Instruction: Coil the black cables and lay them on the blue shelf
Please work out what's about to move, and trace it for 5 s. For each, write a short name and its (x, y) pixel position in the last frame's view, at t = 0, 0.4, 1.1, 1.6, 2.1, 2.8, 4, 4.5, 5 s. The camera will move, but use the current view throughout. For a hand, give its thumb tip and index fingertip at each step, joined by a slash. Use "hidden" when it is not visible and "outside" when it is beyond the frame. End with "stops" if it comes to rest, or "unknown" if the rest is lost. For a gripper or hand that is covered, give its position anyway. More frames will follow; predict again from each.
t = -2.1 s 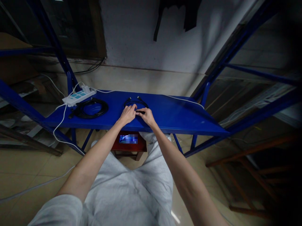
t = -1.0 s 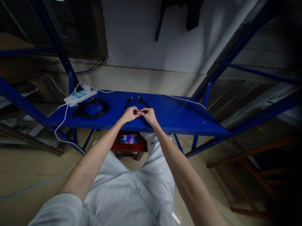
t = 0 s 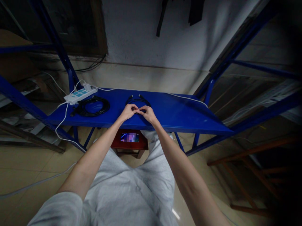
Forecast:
right hand: (137, 111)/(138, 110) (139, 111)/(139, 108) (142, 109)/(143, 107) (139, 109)/(143, 106) (139, 108)/(142, 108) stops

